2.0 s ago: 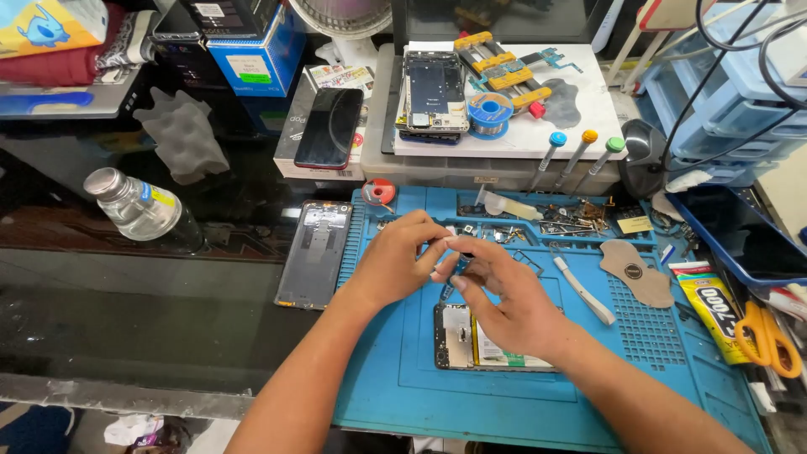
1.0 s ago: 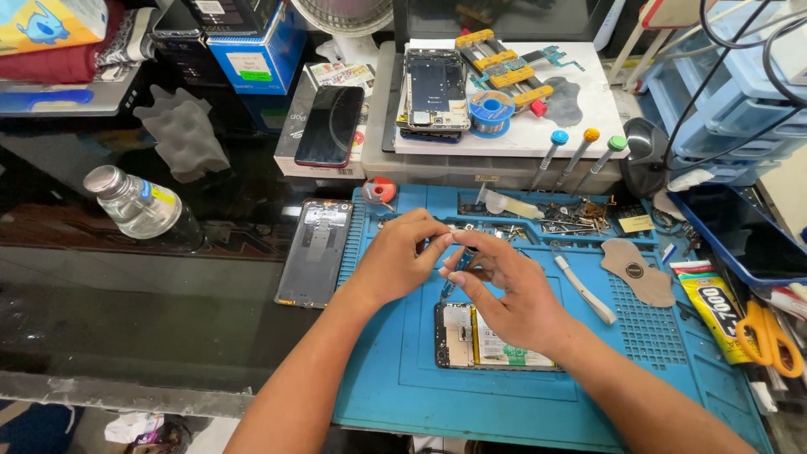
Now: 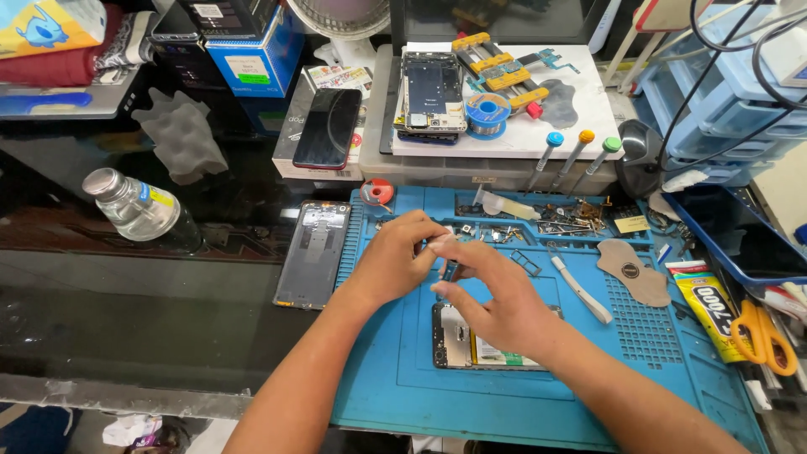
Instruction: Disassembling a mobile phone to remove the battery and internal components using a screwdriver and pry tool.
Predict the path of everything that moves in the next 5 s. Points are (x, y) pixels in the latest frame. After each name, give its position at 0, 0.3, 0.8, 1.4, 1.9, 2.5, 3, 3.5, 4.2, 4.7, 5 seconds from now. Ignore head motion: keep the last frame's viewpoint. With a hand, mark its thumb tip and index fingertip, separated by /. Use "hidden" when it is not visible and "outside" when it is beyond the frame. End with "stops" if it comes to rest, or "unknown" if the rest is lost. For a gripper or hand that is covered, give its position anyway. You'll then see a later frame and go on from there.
blue precision screwdriver: (448, 271) (448, 272) (450, 273) (446, 278) (450, 274) (495, 237) (495, 235) (500, 232) (505, 240) (500, 247) (479, 285)
left hand: (438, 237)/(447, 242) (439, 237)/(450, 241) (440, 236)/(449, 240) (440, 235)/(448, 239) (441, 233)/(450, 240) (460, 274)/(468, 262) (456, 272)/(459, 272) (448, 270)/(452, 272) (443, 275)/(450, 275) (444, 267)/(454, 265) (441, 259)/(452, 259)
right hand: (442, 285)/(436, 240) (448, 286)/(435, 245) (449, 288)/(439, 245) (442, 295)/(433, 250) (445, 288)/(437, 242) (496, 245)/(518, 192) (493, 246)/(515, 193) (501, 239)/(526, 187) (503, 247)/(531, 190) (499, 252)/(523, 194) (473, 297)/(469, 241)

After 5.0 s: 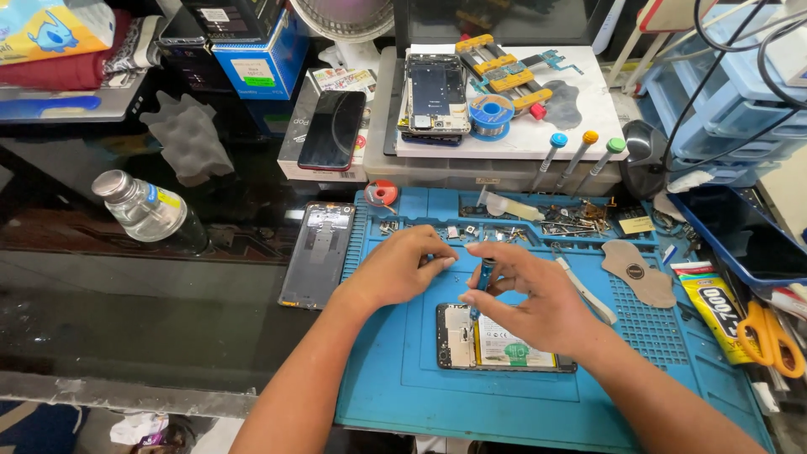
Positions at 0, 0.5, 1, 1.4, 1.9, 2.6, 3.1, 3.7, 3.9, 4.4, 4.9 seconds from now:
blue precision screwdriver: (482, 285) (479, 287) (477, 291) (483, 306) (487, 310) (479, 309) (477, 301) (481, 309) (480, 308) (483, 304) (480, 297)
right hand: (476, 297)/(472, 241) (474, 302)/(466, 249) (472, 303)/(465, 253) (474, 313)/(469, 286) (455, 311)/(475, 285) (485, 298)/(472, 268) (478, 309)/(460, 278) (481, 316)/(463, 291) (487, 309)/(463, 277) (491, 306)/(467, 274) (478, 315)/(462, 267)

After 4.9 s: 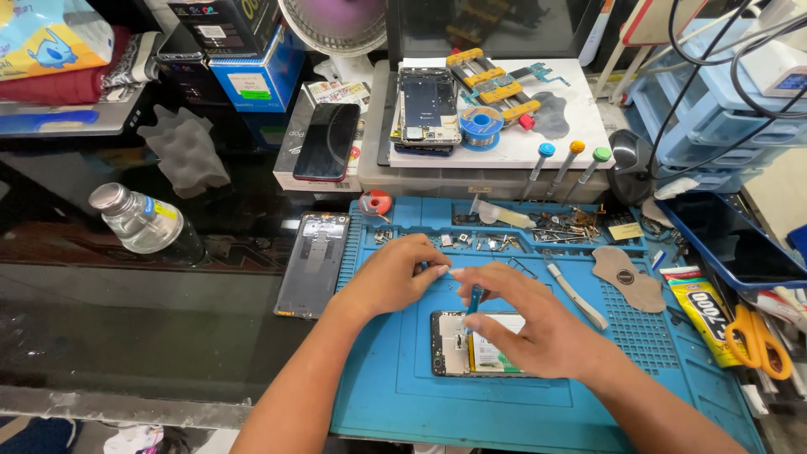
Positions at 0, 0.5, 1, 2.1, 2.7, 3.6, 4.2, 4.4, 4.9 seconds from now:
blue precision screwdriver: (473, 304) (473, 306) (484, 295) (519, 246) (460, 307) (452, 313) (446, 318) stops
right hand: (471, 322)/(454, 274) (467, 324)/(451, 281) (489, 300)/(474, 255) (525, 249)/(551, 199) (447, 317)/(456, 271) (432, 326)/(422, 297) (453, 313)/(436, 282) (453, 318)/(429, 292) (446, 325)/(422, 303)

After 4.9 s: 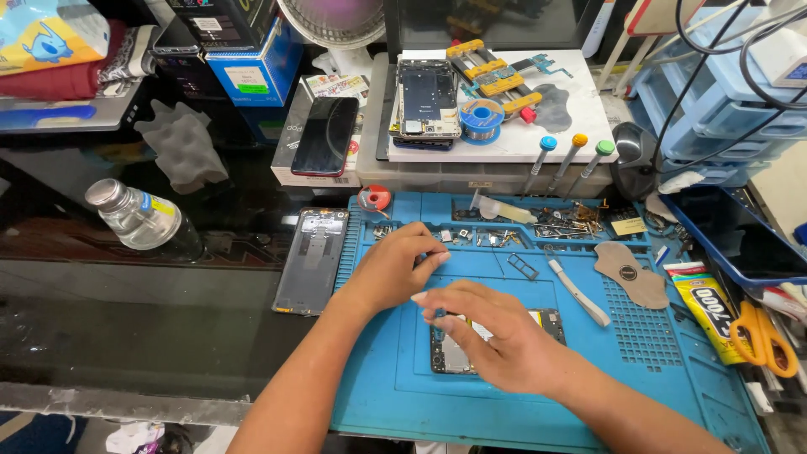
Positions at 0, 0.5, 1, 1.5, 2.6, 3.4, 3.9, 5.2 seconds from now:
blue precision screwdriver: (440, 317) (443, 314) (445, 313) (444, 313) (502, 238) (463, 290) (451, 300) hidden
left hand: (442, 257)/(443, 262) (442, 257)/(443, 262) (442, 257)/(443, 262) (442, 257)/(443, 262) (445, 275)/(450, 274) (438, 259)/(446, 260) stops
right hand: (445, 322)/(421, 300) (450, 321)/(426, 292) (446, 321)/(426, 290) (441, 329)/(426, 285) (501, 249)/(530, 195) (451, 310)/(466, 244) (436, 322)/(441, 264) (440, 323)/(422, 298)

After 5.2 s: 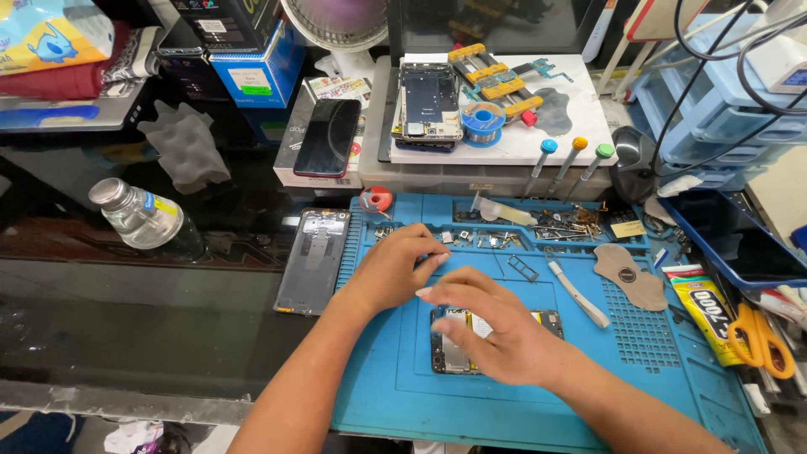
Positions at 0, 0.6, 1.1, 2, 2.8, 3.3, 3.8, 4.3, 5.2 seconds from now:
blue precision screwdriver: hidden (448, 308) (464, 311) (463, 312) (476, 333) (476, 340) (478, 343) (477, 345) (474, 350)
right hand: (441, 322)/(424, 297) (454, 311)/(440, 278) (449, 325)/(441, 289) (448, 325)/(440, 290) (460, 351)/(457, 310) (454, 357)/(460, 314) (457, 354)/(467, 330) (473, 371)/(459, 350) (491, 339)/(455, 317)

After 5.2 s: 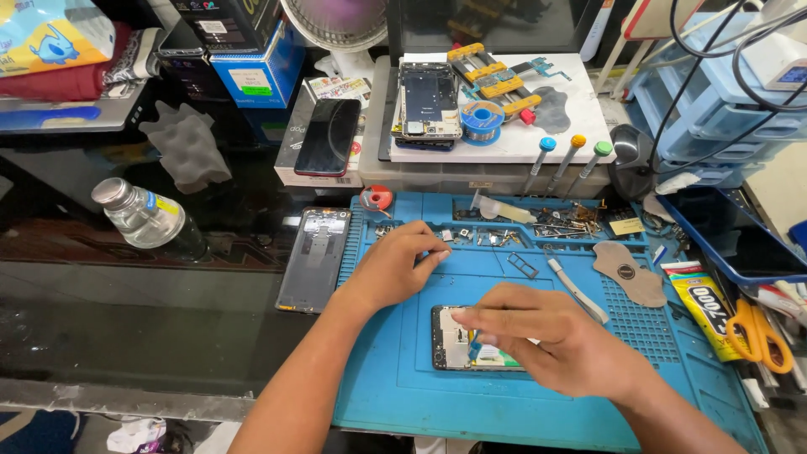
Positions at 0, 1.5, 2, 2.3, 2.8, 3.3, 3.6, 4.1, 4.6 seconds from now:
blue precision screwdriver: (475, 344) (485, 339) (480, 334) (482, 330) (478, 328) (477, 329) (480, 328) (524, 250) (513, 247)
left hand: (444, 256)/(450, 255) (443, 256)/(449, 253) (443, 254)/(451, 252) (443, 254)/(451, 251) (442, 256)/(450, 252) (442, 255)/(449, 252) (443, 255)/(449, 253) (464, 289)/(476, 279) (464, 278)/(468, 277)
right hand: (492, 334)/(456, 312) (488, 342)/(452, 299) (476, 344)/(450, 299) (478, 338)/(450, 304) (475, 343)/(450, 305) (472, 350)/(451, 306) (477, 349)/(452, 304) (517, 270)/(546, 206) (504, 264)/(536, 205)

